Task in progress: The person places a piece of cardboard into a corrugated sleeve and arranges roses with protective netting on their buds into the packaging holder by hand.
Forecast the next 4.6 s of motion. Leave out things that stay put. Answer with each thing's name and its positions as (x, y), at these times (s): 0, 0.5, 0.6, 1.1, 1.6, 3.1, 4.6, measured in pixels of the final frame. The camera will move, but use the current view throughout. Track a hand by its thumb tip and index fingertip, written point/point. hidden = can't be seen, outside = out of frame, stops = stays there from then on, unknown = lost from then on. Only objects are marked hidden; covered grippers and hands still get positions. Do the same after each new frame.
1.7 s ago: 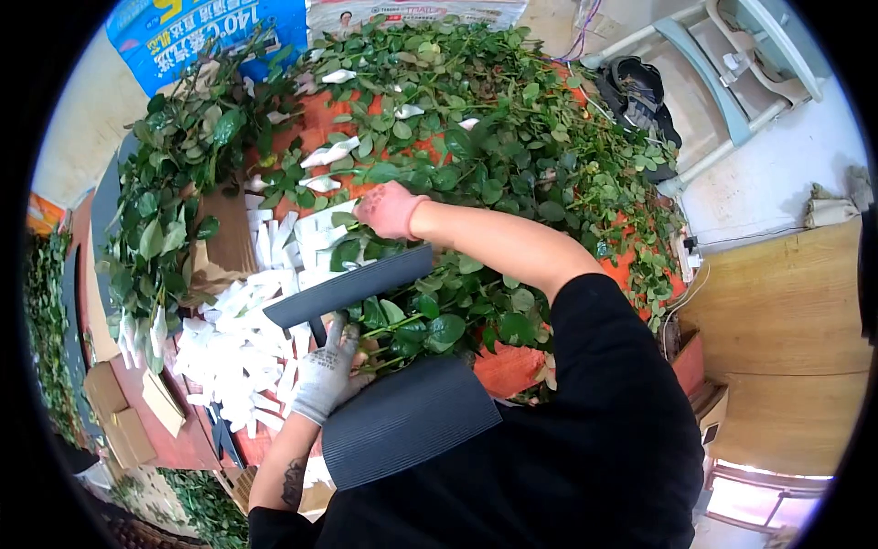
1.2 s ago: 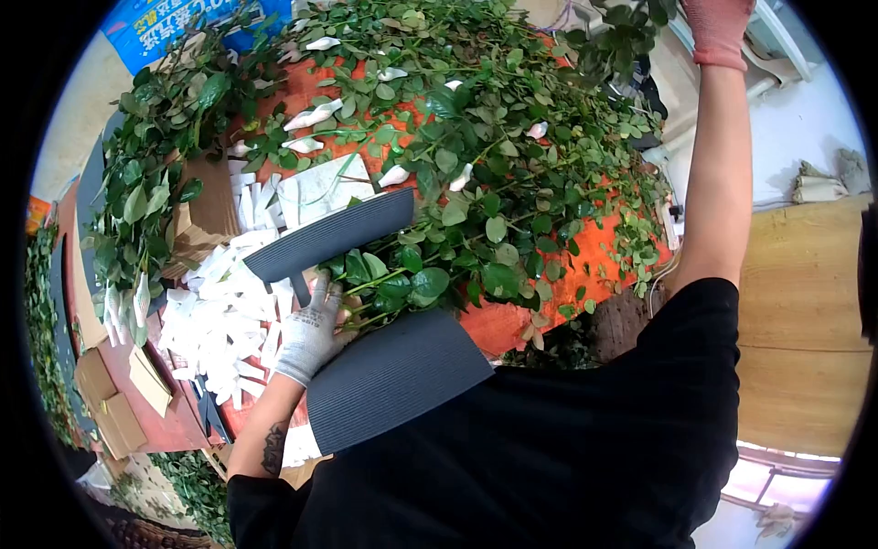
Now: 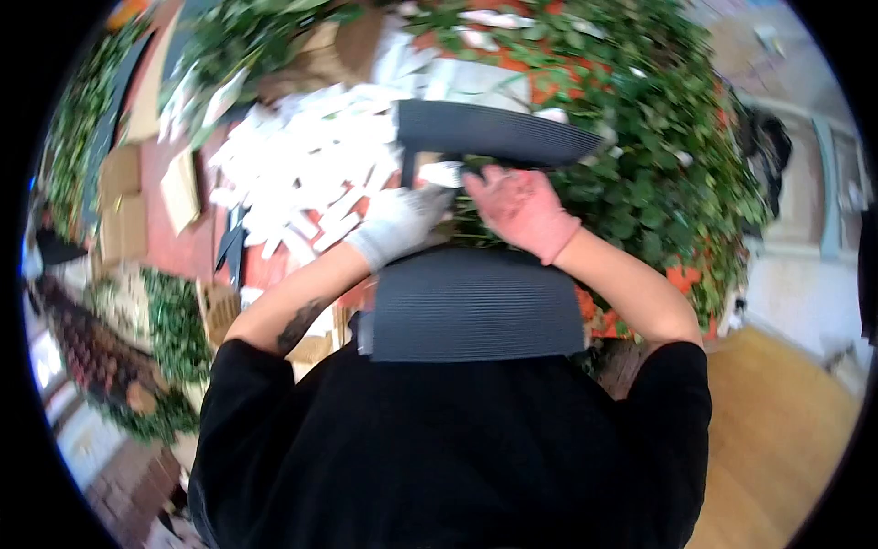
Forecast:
long-stemmed pink rose: (447, 174) (433, 166) stops
white net bud sleeve: (439, 174) (429, 166) (429, 166) (433, 166) (429, 159) hidden hidden
left hand: (438, 231)/(440, 193) (437, 246)/(446, 201) (437, 248)/(444, 205) (418, 173)/(421, 157) (409, 167)/(413, 159) (398, 207)/(418, 190) (406, 181)/(436, 177)
right hand: (488, 195)/(474, 174) (471, 185)/(460, 166) (471, 183)/(458, 166) (469, 174)/(455, 159) (475, 170)/(461, 152) (472, 170)/(453, 155) (458, 210)/(464, 198)

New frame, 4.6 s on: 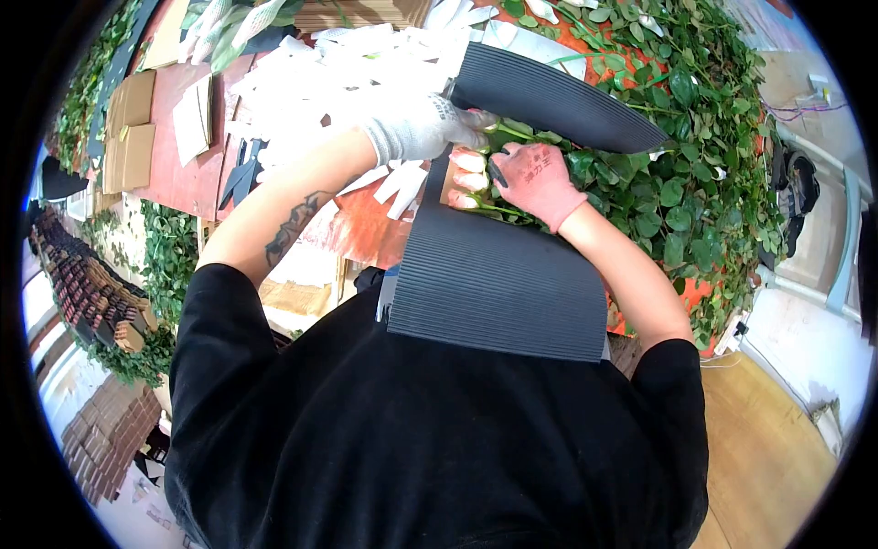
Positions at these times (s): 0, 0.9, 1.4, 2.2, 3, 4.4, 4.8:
long-stemmed pink rose: (487, 122) (489, 121) (480, 121) (468, 118) (468, 118) hidden hidden
black corrugated sheet: hidden hidden hidden outside hidden (505, 157) (505, 159)
left hand: (450, 137)/(483, 139) (477, 163)/(485, 142) (463, 180)/(485, 138) (172, 30)/(179, 39) unknown
right hand: (500, 178)/(508, 167) (491, 194)/(497, 178) (486, 212)/(489, 191) (563, 224)/(570, 180) unknown

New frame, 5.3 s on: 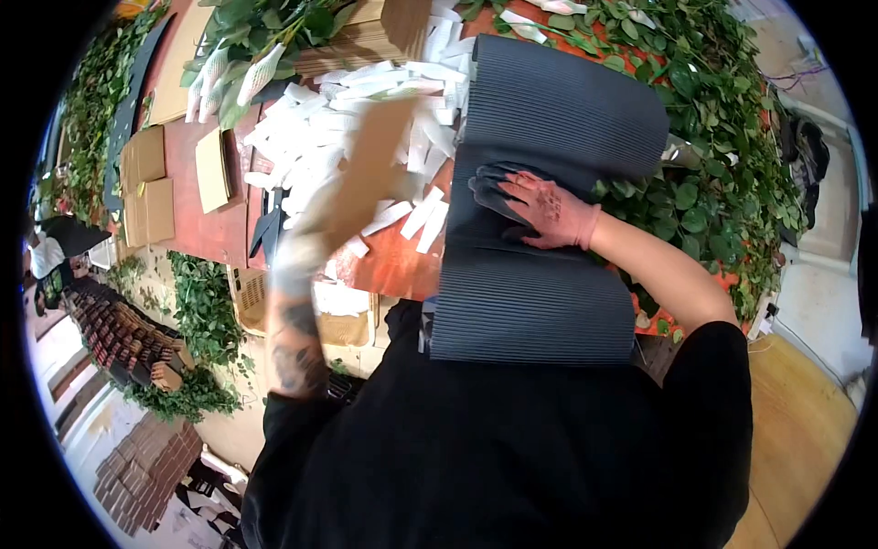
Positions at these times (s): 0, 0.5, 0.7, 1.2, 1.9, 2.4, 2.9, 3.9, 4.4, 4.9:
black corrugated sheet: (528, 199) (535, 219) (535, 219) (559, 213) (544, 206) (539, 217) (557, 188) stops
small brown cardboard piece: (368, 162) (491, 184) (491, 181) (514, 203) (506, 193) (503, 192) (505, 195) (520, 199) (510, 197) (502, 195)
left hand: (320, 202)/(342, 166) (456, 199)/(463, 178) (456, 202)/(447, 178) (468, 215)/(448, 182) (472, 214)/(451, 192) (460, 219)/(447, 191) (471, 194)/(460, 150) (503, 225)/(525, 194) (508, 207)/(518, 189) (228, 151)/(222, 126)
right hand: (522, 239)/(501, 199) (521, 188)/(518, 147) (521, 182)/(515, 142) (544, 183)/(528, 169) (531, 181)/(536, 190) (530, 183)/(535, 194) (532, 189)/(537, 202) (555, 286)/(546, 254) (386, 196)/(294, 130) (317, 26)/(294, 12)

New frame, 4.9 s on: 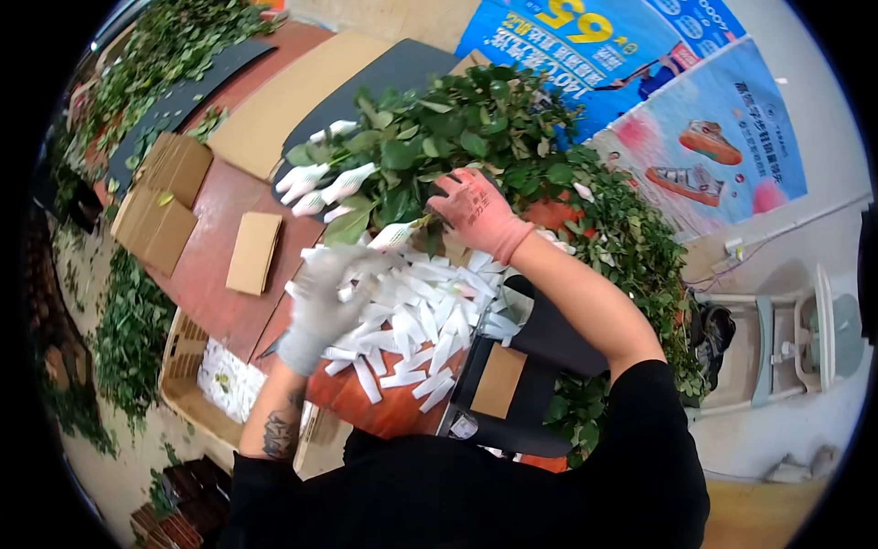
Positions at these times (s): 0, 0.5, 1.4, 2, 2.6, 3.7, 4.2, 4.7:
rose with netted bud: (398, 233) (424, 219) (776, 215) (364, 153) hidden hidden hidden hidden
rose with netted bud: hidden hidden hidden (655, 288) (643, 278) hidden (660, 245) (721, 304)
left hand: (378, 291)/(380, 267) (430, 246)/(431, 217) (380, 196)/(389, 165) (413, 332)/(412, 296) (526, 435)/(527, 428) unknown
right hand: (450, 224)/(440, 199) (456, 233)/(449, 189) (767, 199)/(778, 199) (383, 179)/(379, 148) (654, 288)/(652, 277) unknown

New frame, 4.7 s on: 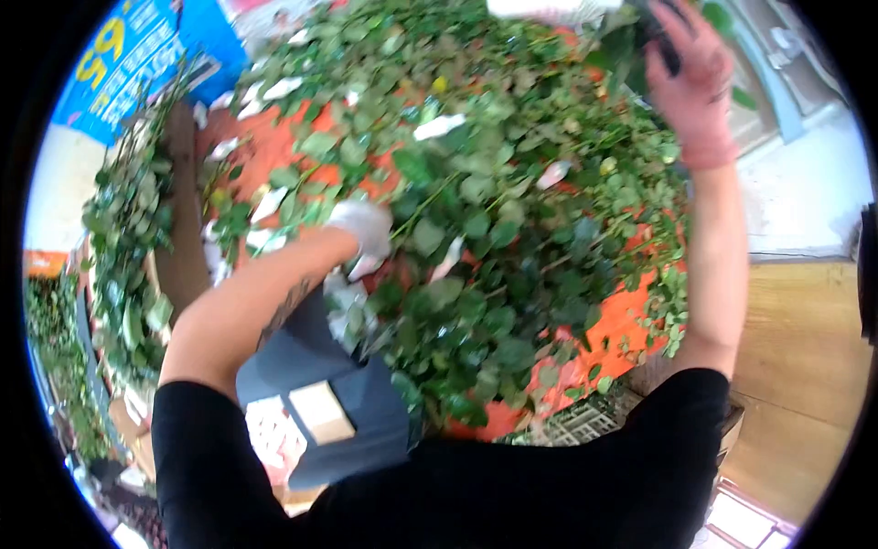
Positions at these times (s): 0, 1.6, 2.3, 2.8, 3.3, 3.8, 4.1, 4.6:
rose with netted bud: (365, 265) (453, 254) (504, 157) (560, 52) (557, 161) hidden hidden hidden
bunch of netted roses: (439, 128) (439, 128) (439, 128) (439, 128) (439, 128) (417, 125) (505, 37) outside
left hand: (376, 254)/(368, 243) (284, 174)/(280, 173) unknown
right hand: (658, 33)/outside (493, 201)/(493, 202) unknown

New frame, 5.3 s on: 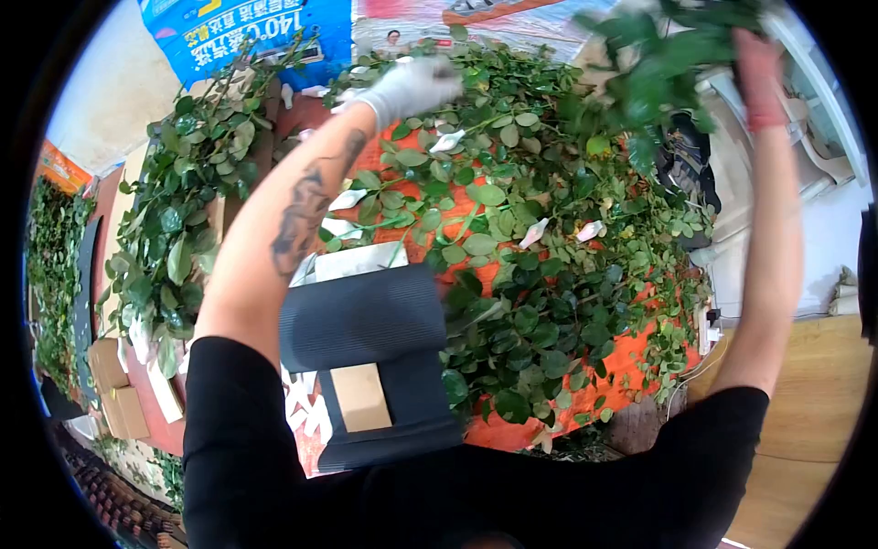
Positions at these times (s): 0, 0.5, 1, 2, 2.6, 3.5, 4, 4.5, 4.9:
bunch of netted roses: (679, 55) (785, 148) (705, 96) (440, 87) (738, 111) (422, 111) (668, 97) (706, 133) (735, 157)
rose with netted bud: hidden hidden hidden hidden hidden hidden (399, 78) (375, 216) (386, 234)
left hand: (455, 89)/(446, 75) (472, 138)/(464, 129) (507, 205)/(514, 193) (386, 46)/(414, 65) (396, 122)/(393, 100) (386, 100)/(402, 103) (416, 99)/(411, 65) (439, 171)/(429, 159) (421, 115)/(427, 96)
right hand: (711, 48)/(715, 38) (820, 136)/(827, 132) (731, 78)/(738, 54) (465, 98)/(446, 69) (784, 97)/(780, 84) (456, 129)/(448, 91) (719, 68)/(719, 60) (753, 110)/(760, 105) (774, 165)/(789, 154)

